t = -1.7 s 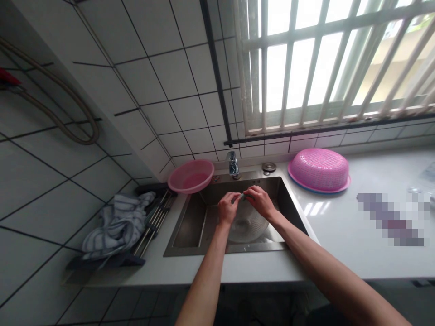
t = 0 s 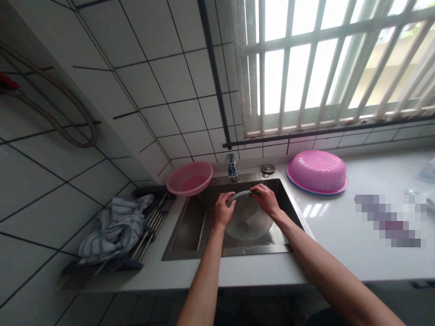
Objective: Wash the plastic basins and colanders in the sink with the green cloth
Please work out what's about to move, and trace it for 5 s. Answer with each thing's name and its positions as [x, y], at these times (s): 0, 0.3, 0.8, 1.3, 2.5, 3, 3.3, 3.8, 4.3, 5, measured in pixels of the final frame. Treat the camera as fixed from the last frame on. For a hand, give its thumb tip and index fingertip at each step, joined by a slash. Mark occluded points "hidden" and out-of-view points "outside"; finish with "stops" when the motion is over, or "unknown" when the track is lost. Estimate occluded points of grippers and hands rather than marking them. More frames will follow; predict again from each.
green cloth: [254, 194] [245, 198] [254, 193] hidden [260, 190] [250, 196] [250, 196] [251, 196] [253, 195] [248, 194]
left hand: [234, 201]/[235, 194] [237, 200]/[240, 197] [225, 195]/[227, 190] [239, 202]/[242, 198] [225, 198]/[222, 195] [235, 199]/[236, 197] [233, 198]/[234, 196] [233, 197]/[234, 195] [230, 199]/[231, 190] [233, 198]/[237, 194]
right hand: [253, 193]/[251, 191] [247, 199]/[244, 197] [255, 191]/[255, 190] [246, 201]/[242, 199] [260, 191]/[257, 187] [250, 198]/[248, 196] stops

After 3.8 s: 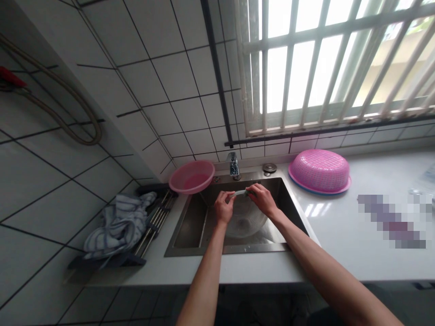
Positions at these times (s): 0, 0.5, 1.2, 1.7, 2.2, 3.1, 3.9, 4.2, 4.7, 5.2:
clear plastic colander: [245, 216] [246, 213] [245, 215] [246, 214] [245, 206] [245, 218] [244, 206] [243, 203] [245, 215] [243, 209]
green cloth: [253, 194] [254, 194] [249, 192] [252, 191] [259, 186] hidden [257, 185] [260, 186] [255, 191] [258, 190]
left hand: [235, 195]/[236, 193] [232, 197]/[232, 189] [235, 196]/[238, 192] [234, 196]/[237, 191] [225, 192]/[225, 189] [240, 198]/[243, 195] [223, 192]/[222, 189] [225, 194]/[224, 187] [233, 196]/[236, 192] [225, 193]/[224, 190]
right hand: [250, 194]/[247, 192] [255, 193]/[251, 191] [252, 194]/[249, 192] [254, 193]/[250, 191] [260, 186]/[258, 184] [247, 198]/[243, 196] [258, 186]/[255, 183] [260, 186]/[258, 183] [254, 193]/[252, 191] [261, 189]/[258, 186]

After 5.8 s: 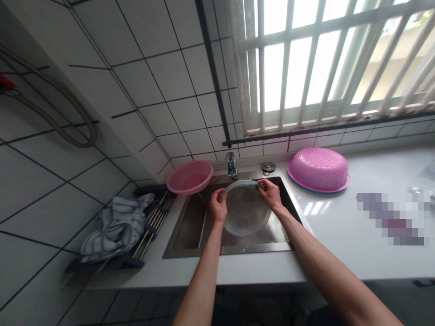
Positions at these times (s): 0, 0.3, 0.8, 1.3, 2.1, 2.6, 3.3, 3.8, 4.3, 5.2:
clear plastic colander: [245, 208] [237, 202] [230, 194] [237, 196] [244, 207] [241, 213] [244, 210] [245, 211] [240, 213] [241, 209]
green cloth: [260, 186] [259, 190] [256, 193] [273, 187] [260, 188] [240, 192] [249, 191] [244, 191] [236, 196] [243, 195]
left hand: [226, 194]/[225, 191] [214, 198]/[211, 194] [243, 200]/[242, 196] [251, 204]/[250, 195] [236, 192]/[239, 199] [221, 188]/[230, 199] [229, 191]/[235, 204] [236, 196]/[239, 200] [231, 196]/[234, 197] [226, 191]/[229, 198]
right hand: [259, 186]/[257, 184] [259, 192]/[259, 190] [255, 190]/[257, 189] [269, 175]/[267, 180] [256, 186]/[258, 186] [234, 209]/[229, 199] [249, 190]/[247, 184] [247, 194]/[244, 186] [237, 211]/[231, 198] [231, 219]/[222, 218]

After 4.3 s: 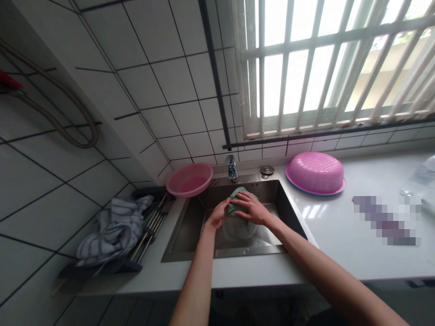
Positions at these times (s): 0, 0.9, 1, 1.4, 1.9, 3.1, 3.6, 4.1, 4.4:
green cloth: [236, 198] [243, 197] [242, 197] [244, 194] [239, 196] [245, 197] [251, 191] [247, 192] [235, 201]
right hand: [237, 213]/[231, 200] [231, 221]/[223, 220] [231, 219]/[222, 219] [236, 212]/[228, 207] [241, 203]/[234, 197] [230, 221]/[223, 218] [253, 191]/[250, 186] [248, 195]/[246, 189] [235, 210]/[231, 200]

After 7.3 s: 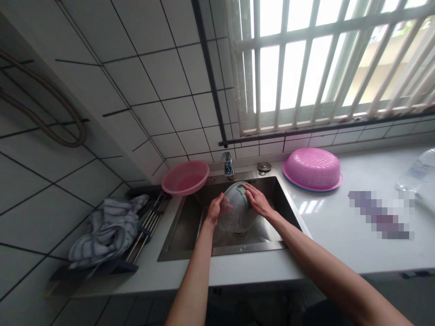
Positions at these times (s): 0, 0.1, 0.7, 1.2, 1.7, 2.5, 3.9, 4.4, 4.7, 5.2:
clear plastic colander: [238, 208] [238, 208] [242, 207] [240, 210] [238, 214] [237, 213] [235, 218] [238, 212] stops
green cloth: [244, 190] [238, 193] [244, 189] [239, 193] [233, 199] [242, 195] [229, 205] [234, 197] [237, 197] [236, 203]
left hand: [224, 192]/[228, 201] [223, 192]/[228, 200] [229, 195]/[233, 201] [233, 204]/[235, 198] [225, 194]/[231, 201] [218, 192]/[226, 197] [226, 194]/[233, 197] [228, 198]/[230, 198] stops
right hand: [247, 191]/[242, 185] [240, 197]/[235, 190] [250, 188]/[244, 184] [241, 198]/[237, 190] [234, 208]/[228, 199] [233, 209]/[225, 204] [228, 216]/[221, 208] [234, 208]/[227, 198] [231, 211]/[224, 203] [234, 205]/[228, 199]

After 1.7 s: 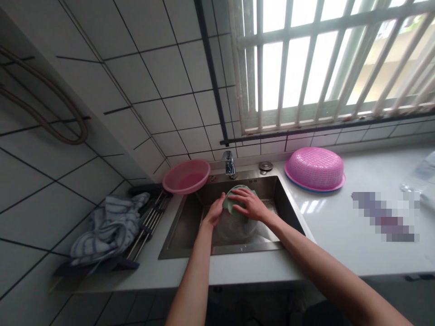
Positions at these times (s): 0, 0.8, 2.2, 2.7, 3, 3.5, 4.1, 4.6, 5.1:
green cloth: [233, 198] [242, 195] [229, 204] [234, 197] [237, 196] [236, 202] [242, 198] [236, 196] [236, 200]
right hand: [235, 207]/[228, 198] [233, 208]/[225, 203] [228, 215]/[221, 207] [234, 207]/[227, 198] [231, 210]/[225, 202] [234, 204]/[228, 198] [244, 193]/[238, 188] [240, 198]/[234, 192] [237, 200]/[231, 194]

